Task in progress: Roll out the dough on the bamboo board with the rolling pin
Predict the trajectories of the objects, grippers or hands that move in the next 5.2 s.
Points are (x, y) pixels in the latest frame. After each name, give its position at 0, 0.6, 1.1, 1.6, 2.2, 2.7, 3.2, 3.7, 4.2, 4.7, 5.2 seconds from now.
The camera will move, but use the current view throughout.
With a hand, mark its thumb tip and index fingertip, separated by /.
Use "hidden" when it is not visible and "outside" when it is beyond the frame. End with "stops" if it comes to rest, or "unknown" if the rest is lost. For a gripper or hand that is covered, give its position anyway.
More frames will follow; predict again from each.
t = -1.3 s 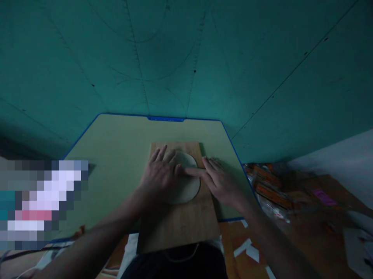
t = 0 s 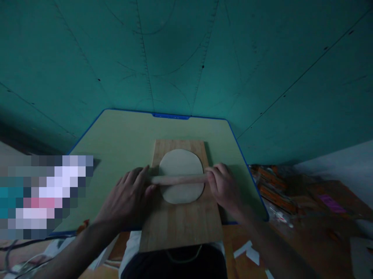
wooden rolling pin: (178, 180) (179, 165) (179, 182) (180, 163) (181, 166) (181, 171) (183, 174) (180, 171) (180, 177) (179, 180) (181, 180)
left hand: (154, 186)/(151, 169) (145, 162)/(145, 162) (143, 179)/(141, 189) (149, 159)/(147, 165) (149, 160)/(147, 167) (152, 170)/(147, 177) (151, 172)/(149, 178) (147, 162)/(146, 171) (149, 173)/(143, 180) (148, 179)/(145, 185) (152, 187)/(144, 187)
right hand: (209, 172)/(204, 173) (208, 155)/(209, 163) (214, 172)/(214, 183) (209, 155)/(211, 164) (209, 156)/(211, 165) (213, 165)/(213, 171) (214, 167)/(214, 173) (213, 162)/(213, 171) (214, 169)/(216, 177) (214, 172)/(213, 179) (210, 178)/(215, 183)

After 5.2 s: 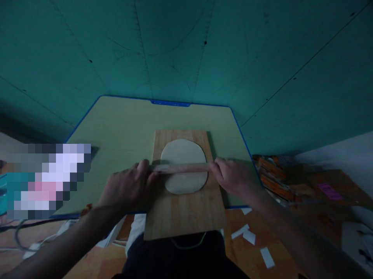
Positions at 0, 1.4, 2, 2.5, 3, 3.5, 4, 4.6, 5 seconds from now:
wooden rolling pin: (181, 168) (180, 169) (181, 173) (183, 182) (183, 173) (186, 193) (182, 164) (181, 162) (185, 176)
left hand: (152, 175)/(144, 175) (165, 184)/(147, 172) (168, 172)/(155, 168) (173, 174)/(169, 156) (174, 157)/(167, 148) (177, 199)/(174, 175) (175, 142)/(169, 137) (178, 141)/(172, 135) (181, 179)/(177, 162)
right hand: (210, 166)/(216, 171) (202, 168)/(217, 167) (205, 165)/(217, 171) (212, 173)/(214, 177) (210, 160)/(209, 150) (212, 195)/(213, 169) (202, 148)/(201, 138) (197, 145)/(199, 133) (204, 168)/(203, 150)

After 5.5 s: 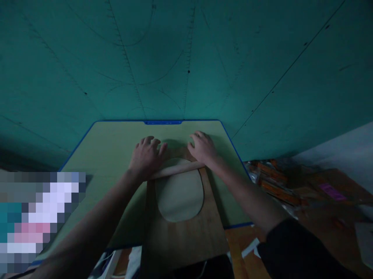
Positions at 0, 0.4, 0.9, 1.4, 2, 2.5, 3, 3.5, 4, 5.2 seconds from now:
wooden rolling pin: (174, 170) (179, 201) (175, 179) (173, 212) (169, 211) (180, 191) (176, 197) (159, 218) (173, 197) (176, 197)
left hand: (166, 145)/(162, 145) (177, 216)/(175, 194) (174, 163)/(172, 154) (164, 217)/(162, 187) (157, 203)/(163, 182) (173, 172)/(172, 159) (165, 190)/(165, 172) (142, 217)/(148, 192) (167, 177)/(167, 162) (173, 200)/(163, 170)
right hand: (190, 144)/(190, 140) (201, 196)/(198, 178) (197, 170)/(197, 159) (194, 242)/(192, 209) (181, 277)/(172, 226) (192, 210)/(186, 180) (188, 204)/(184, 179) outside/(155, 246) (181, 213)/(184, 182) (190, 186)/(195, 165)

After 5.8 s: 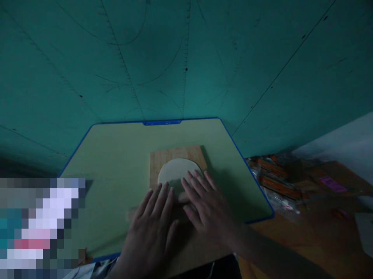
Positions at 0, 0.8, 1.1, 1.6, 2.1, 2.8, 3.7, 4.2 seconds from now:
wooden rolling pin: (170, 203) (178, 199) (180, 174) (180, 181) (179, 157) (177, 170) (178, 169) (182, 184)
left hand: (176, 216)/(175, 189) (175, 218)/(174, 192) (177, 163)/(176, 151) (176, 179)/(173, 168) (170, 142)/(167, 143) (173, 168)/(169, 156) (171, 172)/(166, 160) (170, 184)/(172, 167)
right hand: (182, 205)/(180, 180) (194, 212)/(190, 186) (190, 161)/(192, 149) (190, 175)/(192, 162) (187, 134)/(189, 136) (188, 159)/(188, 150) (189, 164)/(191, 150) (203, 204)/(192, 180)

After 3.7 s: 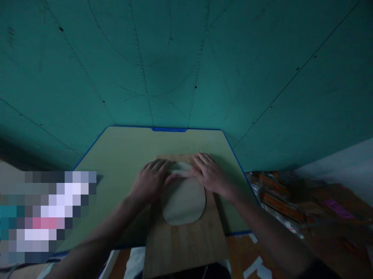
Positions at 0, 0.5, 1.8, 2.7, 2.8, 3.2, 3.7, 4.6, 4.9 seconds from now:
wooden rolling pin: (180, 174) (182, 188) (188, 198) (191, 198) (182, 198) (203, 191) (183, 193) (186, 191) (203, 192)
left hand: (173, 175)/(170, 164) (172, 186)/(175, 171) (199, 172)/(200, 168) (200, 172)/(200, 167) (189, 173)/(192, 165) (227, 177)/(224, 169) (187, 175)/(194, 165) (186, 178)/(194, 166) (222, 182)/(221, 164)
right hand: (190, 169)/(193, 157) (201, 209)/(192, 184) (175, 263)/(168, 225) (180, 262)/(174, 235) (170, 266)/(168, 241) (211, 249)/(203, 215) (164, 257)/(167, 240) (170, 262)/(167, 235) (210, 241)/(196, 216)

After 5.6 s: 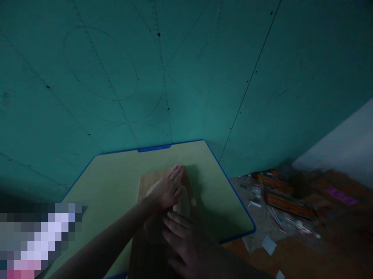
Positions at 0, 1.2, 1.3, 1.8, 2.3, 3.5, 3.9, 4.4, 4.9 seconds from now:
wooden rolling pin: (177, 205) (191, 208) (186, 211) (184, 209) (171, 211) (164, 207) stops
left hand: (183, 187)/(185, 171) (206, 196)/(206, 193) (194, 197)/(196, 192) (196, 202)/(199, 188) (167, 208)/(177, 195) (174, 250)/(174, 217) (170, 249)/(172, 218) stops
right hand: (165, 264)/(159, 233) (190, 270)/(184, 232) (177, 278)/(173, 239) (185, 278)/(177, 238) (183, 257)/(170, 226) (186, 239)/(188, 203) (180, 199)/(180, 178) (189, 216)/(187, 191) (193, 254)/(188, 217)

